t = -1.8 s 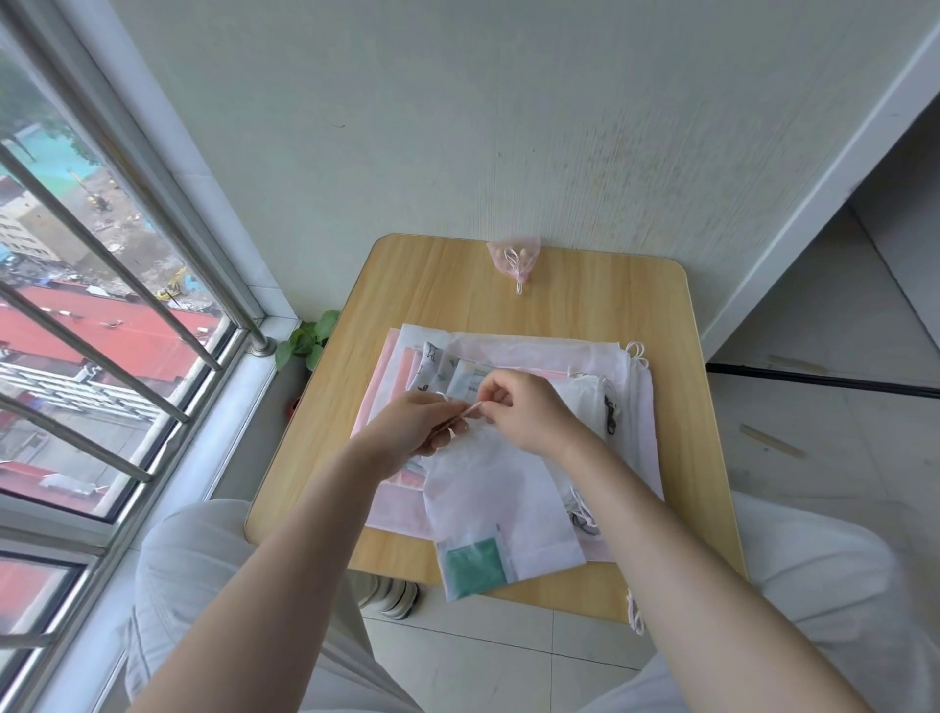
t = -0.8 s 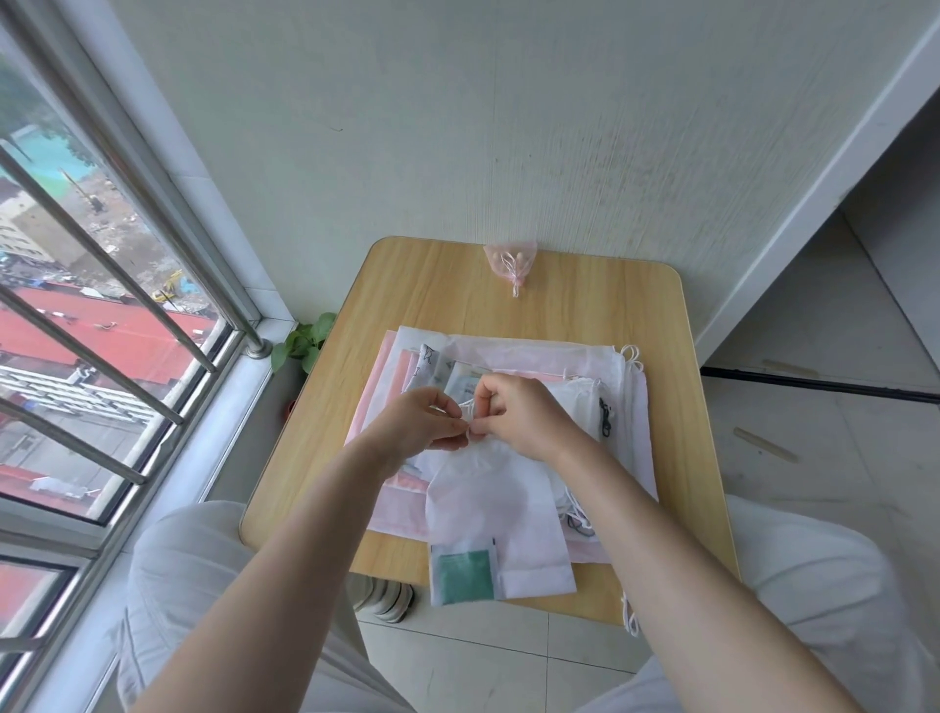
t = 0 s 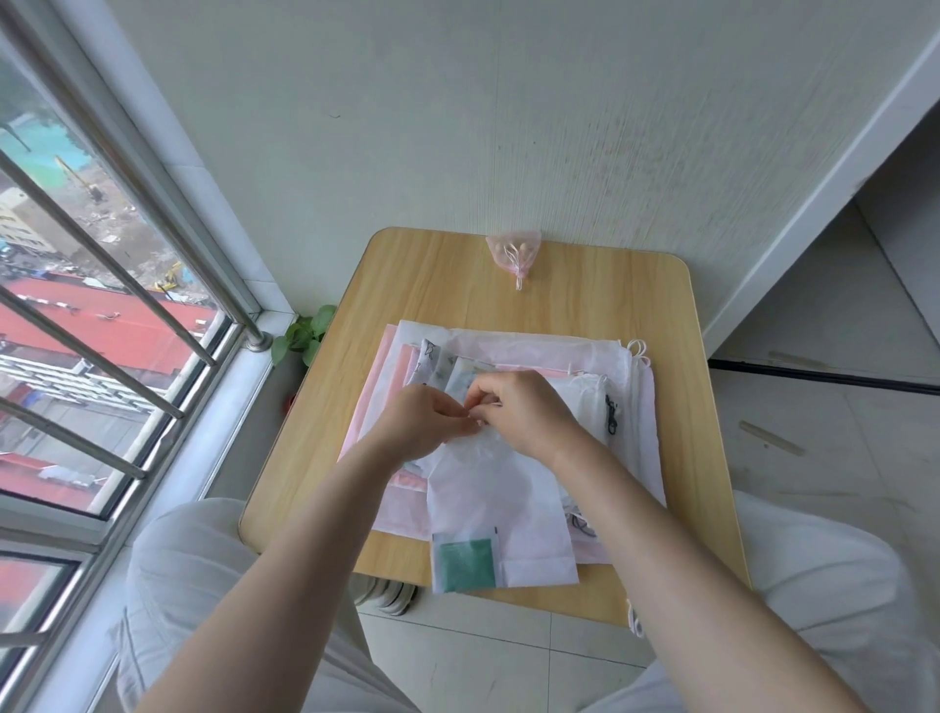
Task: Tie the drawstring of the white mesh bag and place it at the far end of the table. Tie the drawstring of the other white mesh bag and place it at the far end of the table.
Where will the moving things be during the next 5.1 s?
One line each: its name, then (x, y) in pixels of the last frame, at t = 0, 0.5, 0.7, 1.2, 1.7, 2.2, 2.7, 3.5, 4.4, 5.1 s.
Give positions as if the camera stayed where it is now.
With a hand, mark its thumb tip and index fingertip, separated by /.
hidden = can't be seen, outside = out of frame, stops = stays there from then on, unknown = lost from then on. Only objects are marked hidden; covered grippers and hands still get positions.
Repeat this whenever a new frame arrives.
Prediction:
white mesh bag with green packet: (496, 509) (484, 512) (461, 501) (444, 492) (470, 489) (497, 406) (492, 254) stops
white mesh bag with yellow-and-blue packet: (582, 403) (582, 403) (582, 403) (582, 403) (582, 403) (582, 403) (582, 403) (517, 431) (469, 445) (441, 480)
left hand: (481, 423)/(475, 428) (470, 413)/(464, 411) (466, 415)/(451, 393) (465, 402)/(463, 406) (438, 408)/(422, 429) (468, 335)/(442, 344) (459, 289)/(449, 289) (480, 371)/(482, 357) (450, 378)/(449, 375) (372, 372)/(379, 373)
right hand: (477, 409)/(468, 410) (471, 411)/(473, 422) (472, 411)/(471, 416) (474, 410)/(478, 409) (495, 388)/(499, 393) (501, 354)/(519, 338) (529, 268)/(526, 281) (563, 385)/(552, 381) (479, 369)/(487, 341) (475, 388)/(505, 407)

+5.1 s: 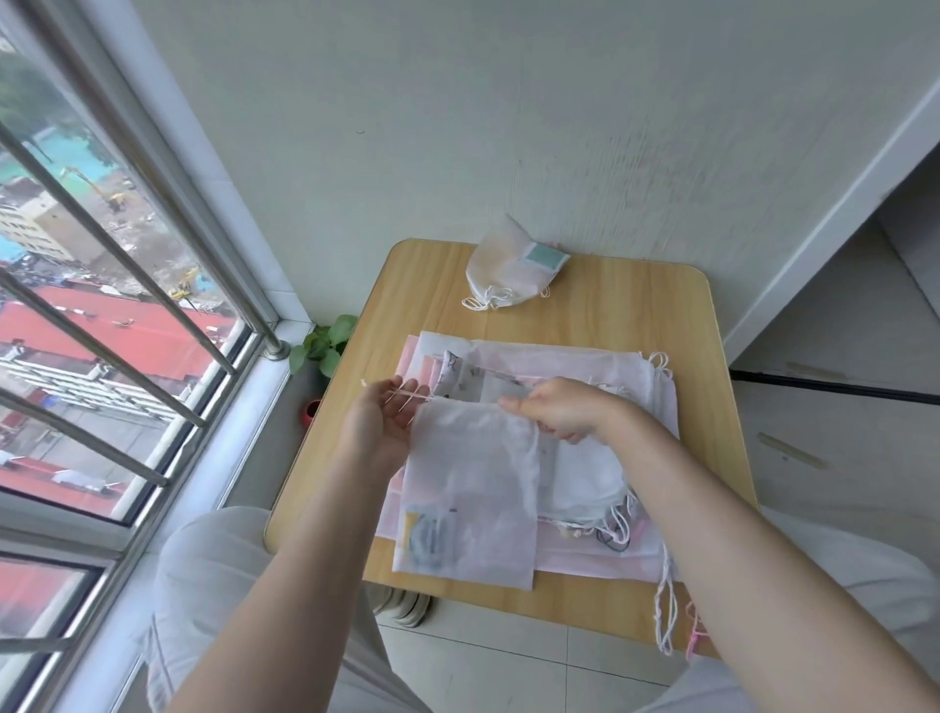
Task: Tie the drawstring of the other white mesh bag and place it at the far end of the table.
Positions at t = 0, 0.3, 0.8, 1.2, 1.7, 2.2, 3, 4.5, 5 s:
white mesh bag with yellow-and-blue packet: (470, 492) (493, 486) (487, 525) (482, 531) (480, 528) (472, 530) (481, 540) (516, 510) (519, 518)
left hand: (397, 383)/(404, 384) (375, 390)/(379, 395) (403, 396)/(413, 414) (436, 307)/(461, 312) (488, 426)/(490, 436) (491, 424)/(486, 421) (484, 435)/(486, 447) (497, 433)/(498, 416) (493, 424)/(487, 410)
right hand: (499, 399)/(530, 419) (528, 374)/(545, 386) (528, 379)/(550, 392) (441, 444)/(448, 439) (475, 364)/(467, 375) (486, 458)/(488, 444) (492, 404)/(507, 423) (516, 413)/(511, 426) (491, 420)/(486, 413)

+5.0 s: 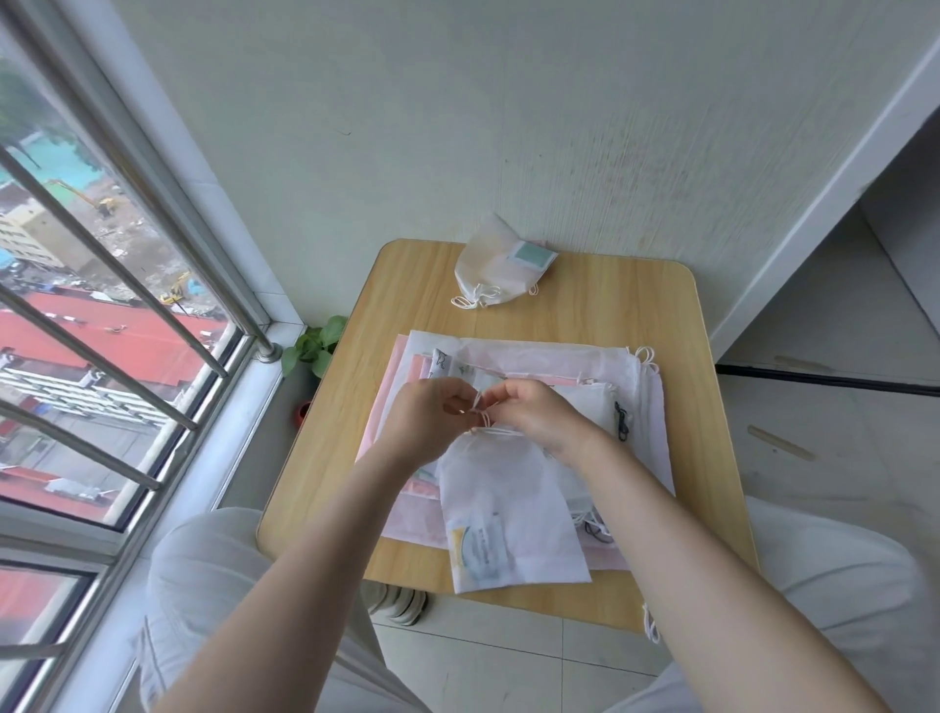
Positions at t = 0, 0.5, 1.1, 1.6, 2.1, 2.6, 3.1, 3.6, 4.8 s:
left hand: (481, 420)/(475, 406) (477, 415)/(471, 410) (486, 424)/(473, 425) (480, 407)/(481, 411) (469, 410)/(468, 419) (454, 425)/(450, 432) (438, 411)/(459, 391) (479, 431)/(440, 452) (449, 430)/(430, 432)
right hand: (479, 416)/(474, 409) (479, 424)/(476, 421) (508, 361)/(520, 387) (492, 408)/(495, 412) (519, 348)/(536, 368) (488, 418)/(491, 409) (479, 434)/(481, 426) (490, 436)/(494, 431) (470, 427)/(492, 420)

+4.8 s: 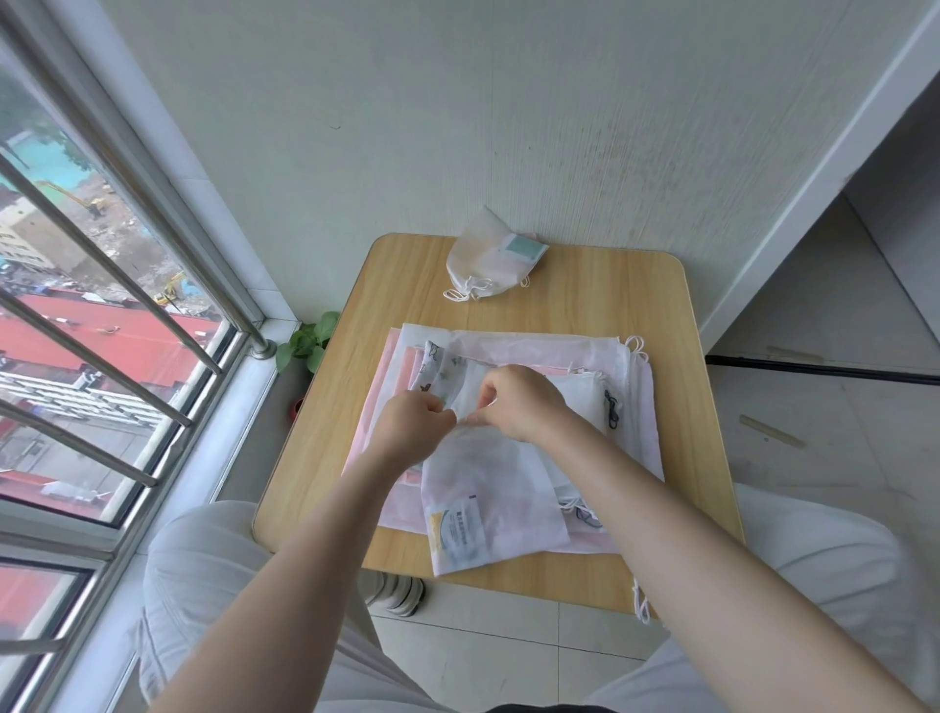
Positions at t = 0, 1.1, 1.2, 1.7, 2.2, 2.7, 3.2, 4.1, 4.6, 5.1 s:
white mesh bag with yellow-and-blue packet: (489, 500) (478, 516) (476, 518) (494, 507) (494, 500) (492, 499) (493, 495) (478, 500) stops
left hand: (441, 420)/(422, 421) (480, 415)/(473, 444) (469, 410)/(483, 424) (461, 407)/(460, 426) (463, 404)/(458, 399) (473, 403)/(459, 402) (472, 412)/(462, 397) (471, 410)/(473, 398) (455, 388)/(441, 379) (486, 407)/(473, 409)
right hand: (462, 416)/(483, 409) (455, 353)/(453, 360) (455, 343)/(455, 313) (473, 406)/(469, 407) (474, 412)/(477, 394) (483, 415)/(478, 409) (477, 399)/(475, 396) (479, 405)/(478, 409) (485, 405)/(479, 412) (484, 404)/(492, 411)

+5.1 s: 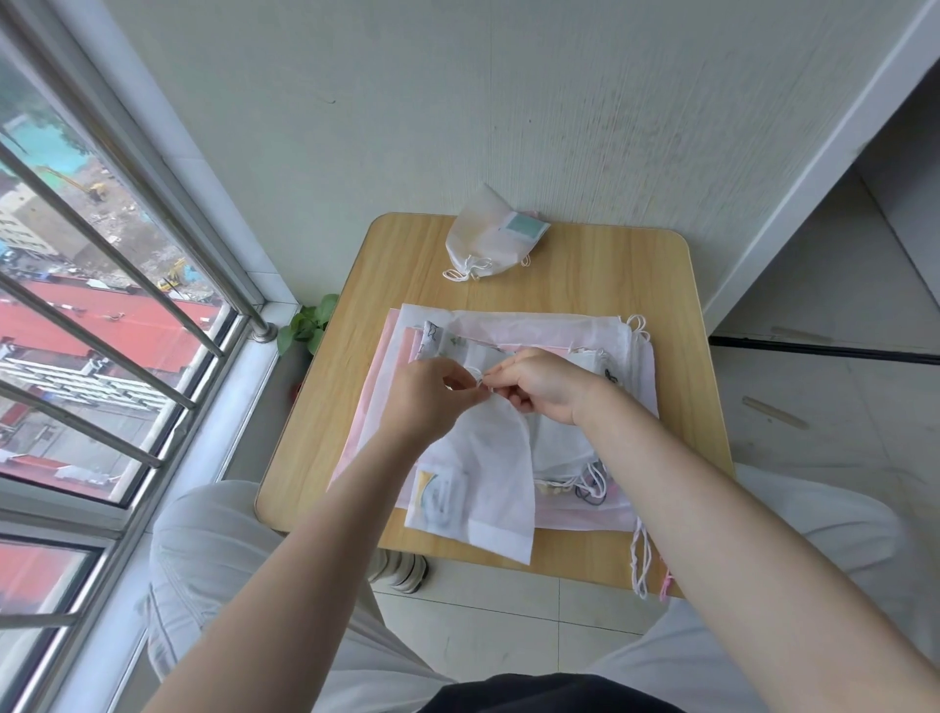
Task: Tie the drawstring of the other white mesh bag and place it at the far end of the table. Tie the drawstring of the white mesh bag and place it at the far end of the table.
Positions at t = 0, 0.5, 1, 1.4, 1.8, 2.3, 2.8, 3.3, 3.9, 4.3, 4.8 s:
white mesh bag with yellow-and-blue packet: (477, 476) (481, 475) (464, 454) (482, 463) (504, 409) (505, 225) (512, 233) stops
white mesh bag with white packet: (558, 445) (558, 445) (558, 445) (558, 445) (558, 445) (558, 445) (558, 384) (570, 368) (476, 425) (444, 428) (459, 443)
left hand: (485, 386)/(472, 388) (455, 380)/(453, 389) (426, 377)/(411, 403) (467, 377)/(474, 356) (475, 341)/(446, 351) (466, 251)/(460, 259) (506, 369)/(509, 350) (538, 356)/(531, 351) (439, 347)/(447, 363) (382, 353)/(379, 372) (376, 378)/(368, 388)
right hand: (484, 384)/(491, 390) (481, 386)/(479, 384) (504, 359)/(519, 374) (485, 353)/(489, 361) (509, 372)/(528, 369) (526, 242)/(522, 230) (569, 360)/(561, 341) (536, 333)/(534, 335) (472, 384)/(481, 378) (494, 335)/(528, 361) (536, 322)/(544, 337)

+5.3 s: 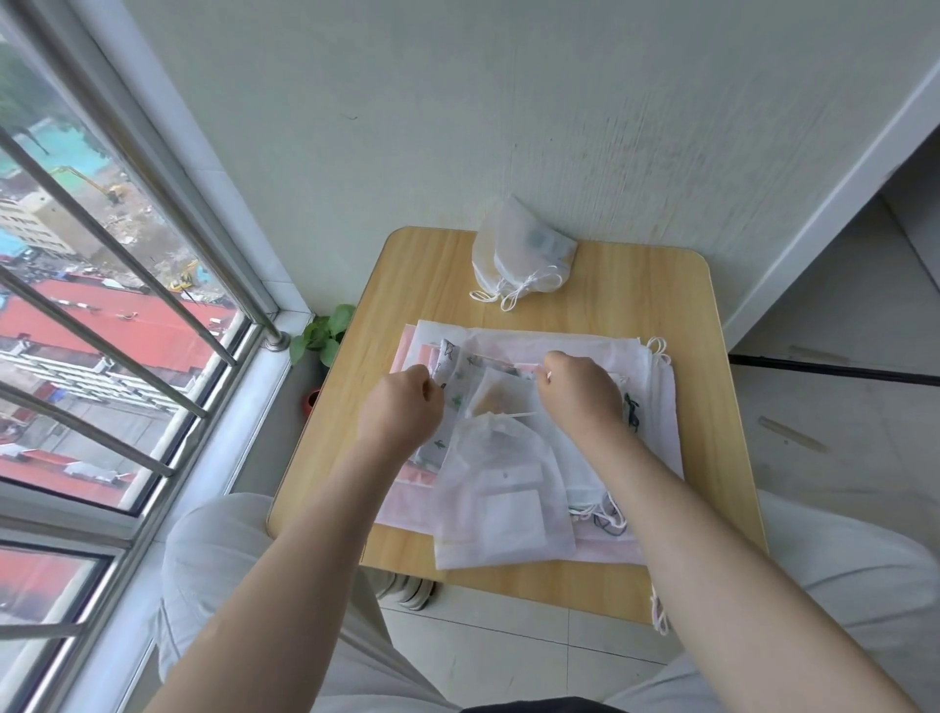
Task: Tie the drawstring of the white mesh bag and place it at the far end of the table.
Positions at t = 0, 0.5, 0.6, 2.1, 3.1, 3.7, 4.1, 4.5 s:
white mesh bag with white packet: (501, 495) (525, 506) (533, 509) (531, 517) (523, 509) (521, 516) stops
left hand: (418, 384)/(411, 401) (484, 356)/(500, 366) (497, 361)/(503, 375) (481, 329)/(505, 364) (445, 354)/(447, 384) (459, 359)/(463, 400) (450, 394)/(433, 420) (473, 419)/(469, 448)
right hand: (558, 366)/(562, 380) (511, 344)/(529, 364) (505, 337)/(524, 352) (491, 402)/(489, 385) (551, 329)/(563, 341) (505, 401)/(540, 416) (524, 406)/(548, 414) (500, 419)/(514, 418)

